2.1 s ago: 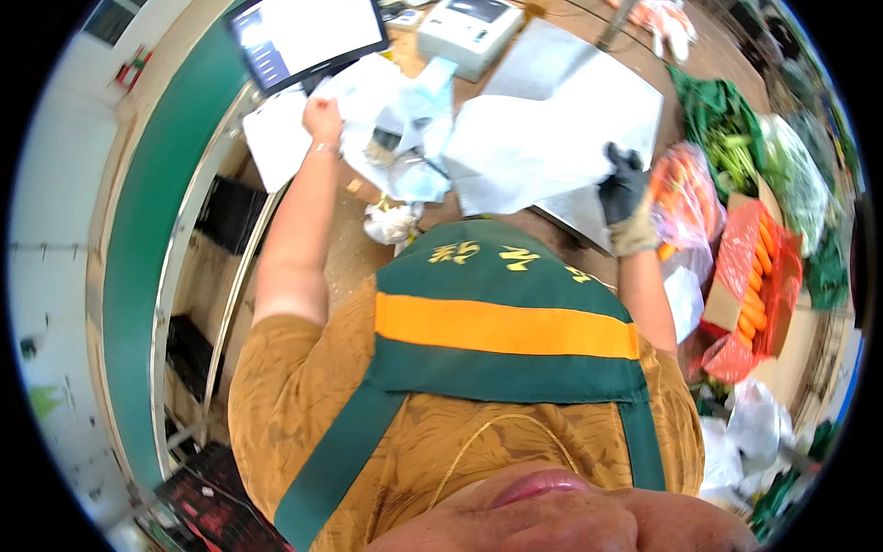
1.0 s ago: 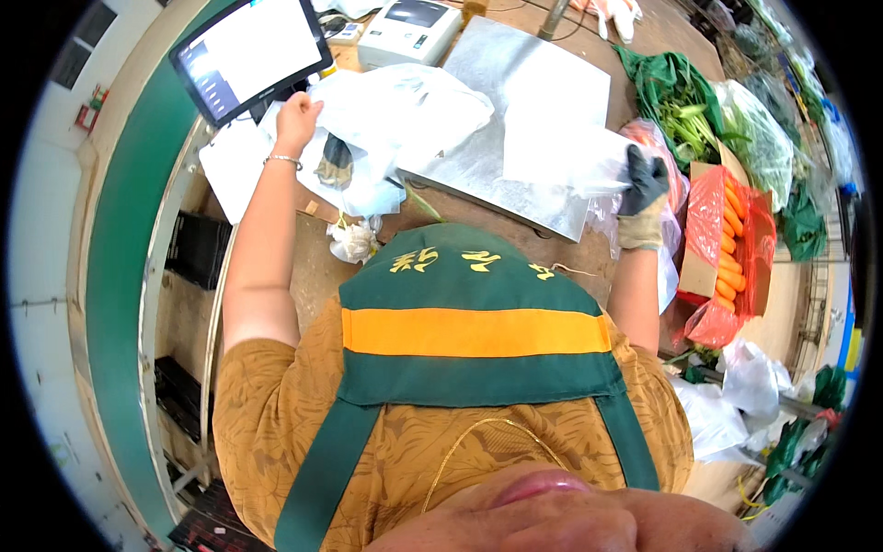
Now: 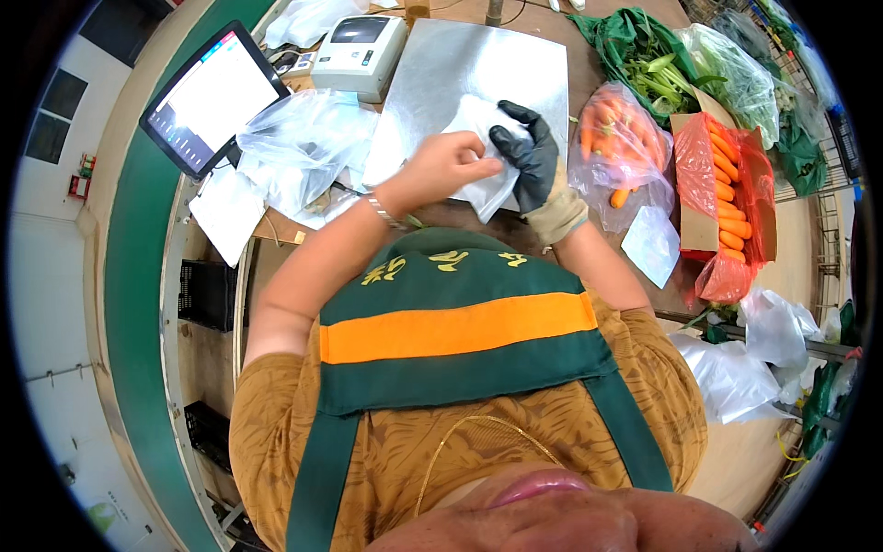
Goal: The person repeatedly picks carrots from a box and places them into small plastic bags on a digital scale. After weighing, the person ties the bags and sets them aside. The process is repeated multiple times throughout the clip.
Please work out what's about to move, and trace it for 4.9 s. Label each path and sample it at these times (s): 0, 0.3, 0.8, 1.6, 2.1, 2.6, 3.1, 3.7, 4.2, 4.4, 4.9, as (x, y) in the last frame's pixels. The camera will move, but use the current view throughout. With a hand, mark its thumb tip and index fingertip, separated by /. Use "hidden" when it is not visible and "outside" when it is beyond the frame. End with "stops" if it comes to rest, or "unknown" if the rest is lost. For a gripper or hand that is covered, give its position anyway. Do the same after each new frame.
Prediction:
small translucent plastic bag: (483, 155) (388, 119) (440, 150) (481, 138) (423, 97) (448, 115) (463, 120) (471, 119) (498, 127) (467, 121) (472, 119)
handful of carrots: hidden hidden hidden hidden hidden hidden hidden (626, 228) (493, 110) (468, 108) (460, 115)
single carrot: (620, 197) (620, 197) (620, 197) (620, 197) (620, 197) (620, 197) (620, 197) (620, 197) (620, 197) (620, 197) (586, 200)
purple plastic bag of carrots: (621, 145) (621, 145) (621, 145) (638, 148) (619, 153) stops
left hand: (486, 157)/(469, 165) (366, 111)/(363, 124) (443, 152)/(426, 160) (432, 62)/(442, 54) (399, 146)/(398, 158) (415, 168)/(407, 165) (424, 174)/(413, 164) (424, 161)/(414, 153) (447, 159)/(451, 150) (412, 154)/(420, 148) (405, 144)/(401, 140)
right hand: (502, 133)/(509, 109) (582, 129)/(592, 110) (501, 139)/(498, 143) (595, 185)/(596, 197) (609, 152)/(614, 153) (613, 163)/(620, 164) (613, 166)/(623, 167) (624, 232)/(626, 216) (496, 104)/(486, 96) (489, 107)/(492, 106) (583, 214)/(588, 212)

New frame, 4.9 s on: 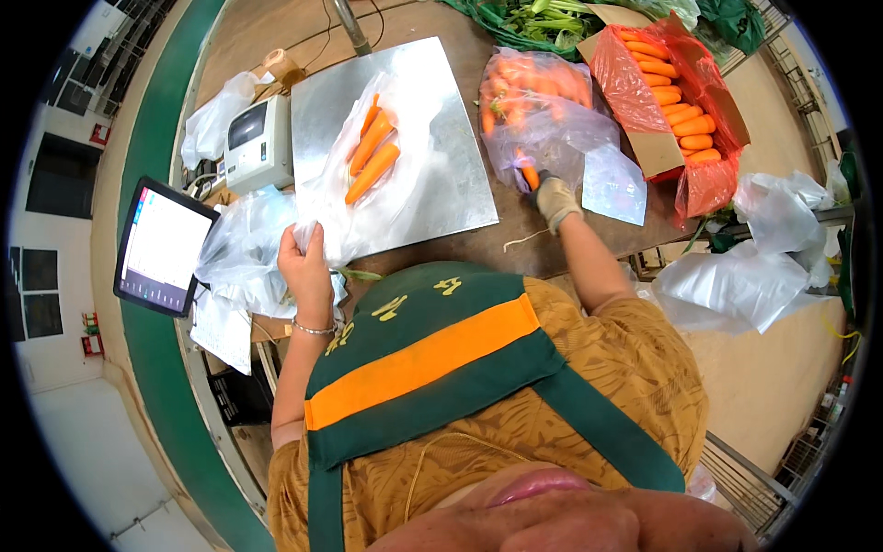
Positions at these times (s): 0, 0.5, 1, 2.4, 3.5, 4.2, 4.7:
small translucent plastic bag: (366, 172) (369, 164) (371, 160) (347, 180) (359, 160) (362, 298) (418, 232)
handful of carrots: (371, 155) (371, 155) (371, 155) (371, 155) (348, 144) (392, 285) hidden
single carrot: (530, 175) (551, 103) hidden hidden hidden hidden hidden
left hand: (318, 228)/(315, 225) (314, 234)/(314, 231) (324, 226)/(322, 222) (320, 234)/(320, 225) (260, 202)/(259, 202) (241, 169)/(258, 131) (402, 276)/(413, 250)
right hand: (534, 189)/(540, 183) (549, 115)/(552, 117) (527, 121)/(527, 121) (380, 127)/(376, 120) (470, 85)/(463, 80) (314, 306)/(266, 282) (484, 168)/(428, 144)

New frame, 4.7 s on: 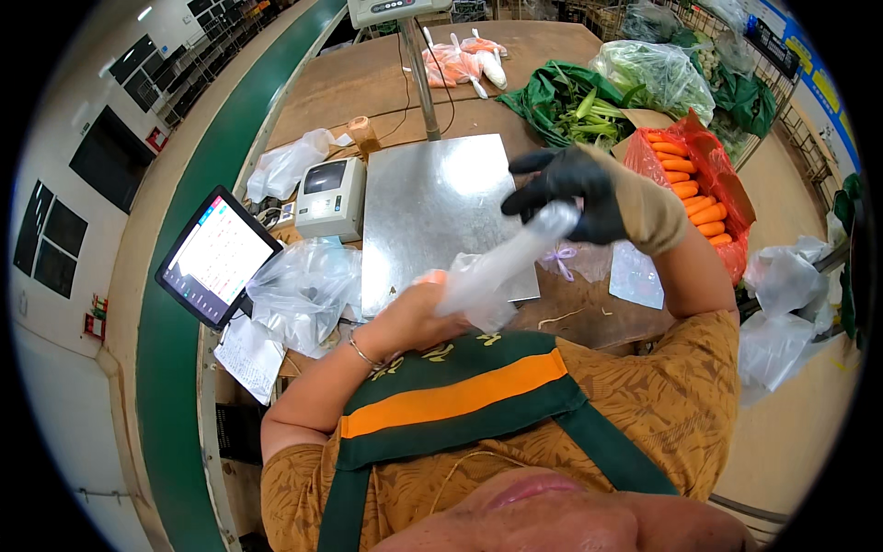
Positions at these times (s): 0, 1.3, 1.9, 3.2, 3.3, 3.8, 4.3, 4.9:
small translucent plastic bag: (486, 280) (465, 300) (440, 304) (507, 82) (493, 61) hidden hidden hidden
small translucent plastic bag: (304, 290) (304, 290) (304, 290) (304, 290) (304, 290) (304, 290) (308, 287) (302, 235)
handful of carrots: hidden (466, 309) (436, 307) (507, 85) (491, 65) hidden hidden hidden
left hand: (460, 322)/(473, 301) (448, 291)/(452, 283) (421, 268)/(429, 265) (581, 180)/(579, 152) (574, 166)/(569, 140) (525, 266)/(554, 233) (319, 300)/(284, 289) (273, 239)/(281, 228)
right hand: (550, 225)/(517, 203) (457, 265)/(433, 242) (450, 266)/(436, 239) (525, 64)/(523, 57) (511, 59)/(509, 52) (511, 170)/(500, 164) (485, 253)/(474, 243) (574, 244)/(572, 237)

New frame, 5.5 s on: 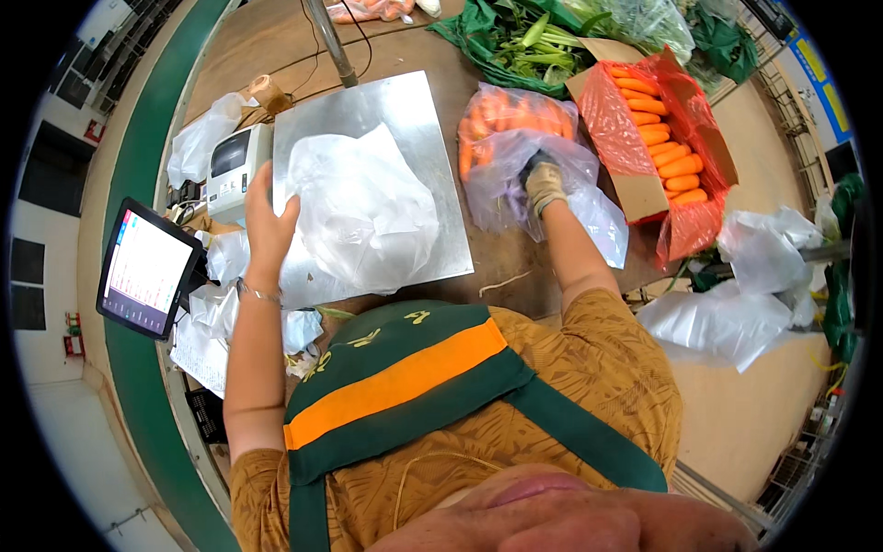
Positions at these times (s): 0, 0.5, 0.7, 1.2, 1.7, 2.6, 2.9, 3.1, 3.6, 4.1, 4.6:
small translucent plastic bag: (362, 207) (359, 210) (366, 211) (366, 221) (369, 221) (369, 224) (367, 229) (365, 233) (338, 243) (337, 233) (345, 233)
handful of carrots: hidden hidden hidden hidden hidden (524, 214) (550, 205) (544, 201) (360, 188) (358, 230) (358, 230)
purple plastic bag of carrots: (521, 155) (508, 141) (517, 140) (524, 152) (522, 156) (496, 170) (496, 170) (496, 170) (496, 170) (533, 158) (518, 154)
left hand: (289, 202)/(267, 178) (370, 260)/(341, 227) (370, 266)/(359, 241) (332, 273)/(320, 265) (337, 279)/(332, 272) (340, 277)/(335, 272) (332, 281)/(328, 274) (331, 281)/(328, 273) (296, 289)/(298, 266) (273, 268)/(261, 253) (295, 278)/(285, 261)
right hand: (526, 166)/(531, 165) (514, 113)/(525, 112) (534, 140)/(539, 130) (547, 176)/(550, 172) (542, 156)/(549, 146) (533, 215)/(528, 204) (537, 211)/(549, 187) (555, 202)/(546, 171) (370, 213)/(368, 181) (548, 188)/(549, 186) (505, 177)/(512, 178)

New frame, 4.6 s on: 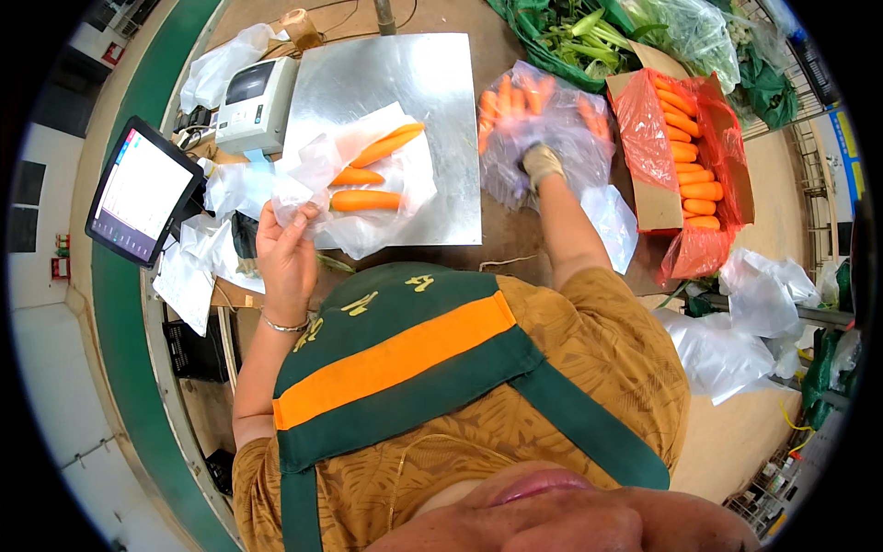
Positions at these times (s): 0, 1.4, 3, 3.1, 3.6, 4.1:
small translucent plastic bag: (359, 179) (343, 202) (343, 202) (343, 202) (354, 195) (350, 202)
purple plastic bag of carrots: (544, 135) (429, 222) stops
left hand: (299, 219)/(291, 200) (228, 255)/(208, 228) (317, 217)/(263, 183) (330, 221)/(272, 182) (328, 234)/(323, 226) (358, 260)/(345, 262)
right hand: (525, 155)/(531, 158) (485, 110)/(480, 88) (568, 209)/(578, 194) (520, 175)/(535, 160) (430, 151)/(441, 145) (456, 139)/(455, 145)

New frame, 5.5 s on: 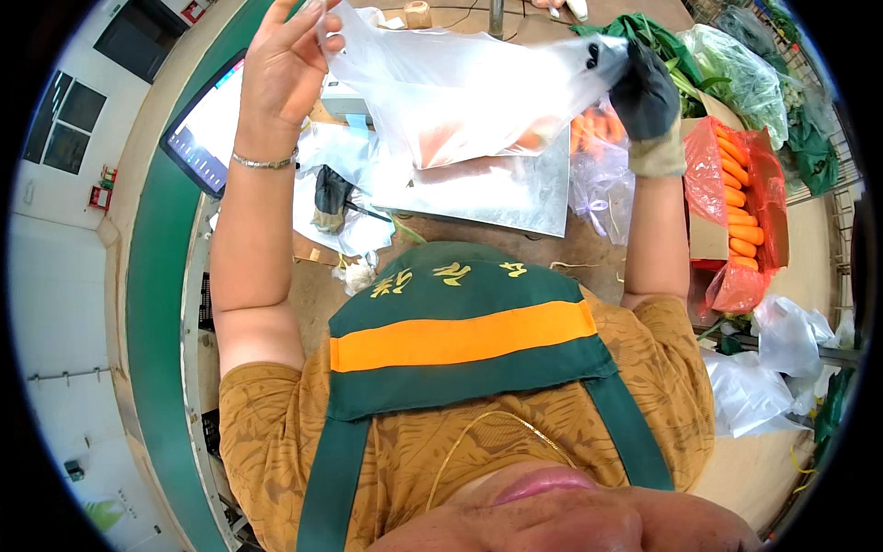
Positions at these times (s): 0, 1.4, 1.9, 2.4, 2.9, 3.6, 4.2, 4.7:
small translucent plastic bag: (462, 99) (421, 132) (410, 164) (442, 172) (425, 147) (457, 185) (455, 179) (427, 116)
handful of carrots: (472, 144) (456, 156) (429, 179) (436, 224) (404, 205) (496, 220) (456, 206) (426, 123)
left hand: (306, 11)/outside (312, 43)/(344, 32) (401, 31)/(414, 3) (448, 171)/(463, 152) (373, 79)/(429, 87) (480, 221)/(493, 201) (441, 103)/(449, 109) (414, 111)/(403, 114)
right hand: (643, 60)/(630, 45) (416, 31)/(402, 14) (388, 65)/(390, 18) (480, 14)/outside outside (409, 49)/(383, 13) (503, 108)/(487, 82) (472, 112)/(451, 71)

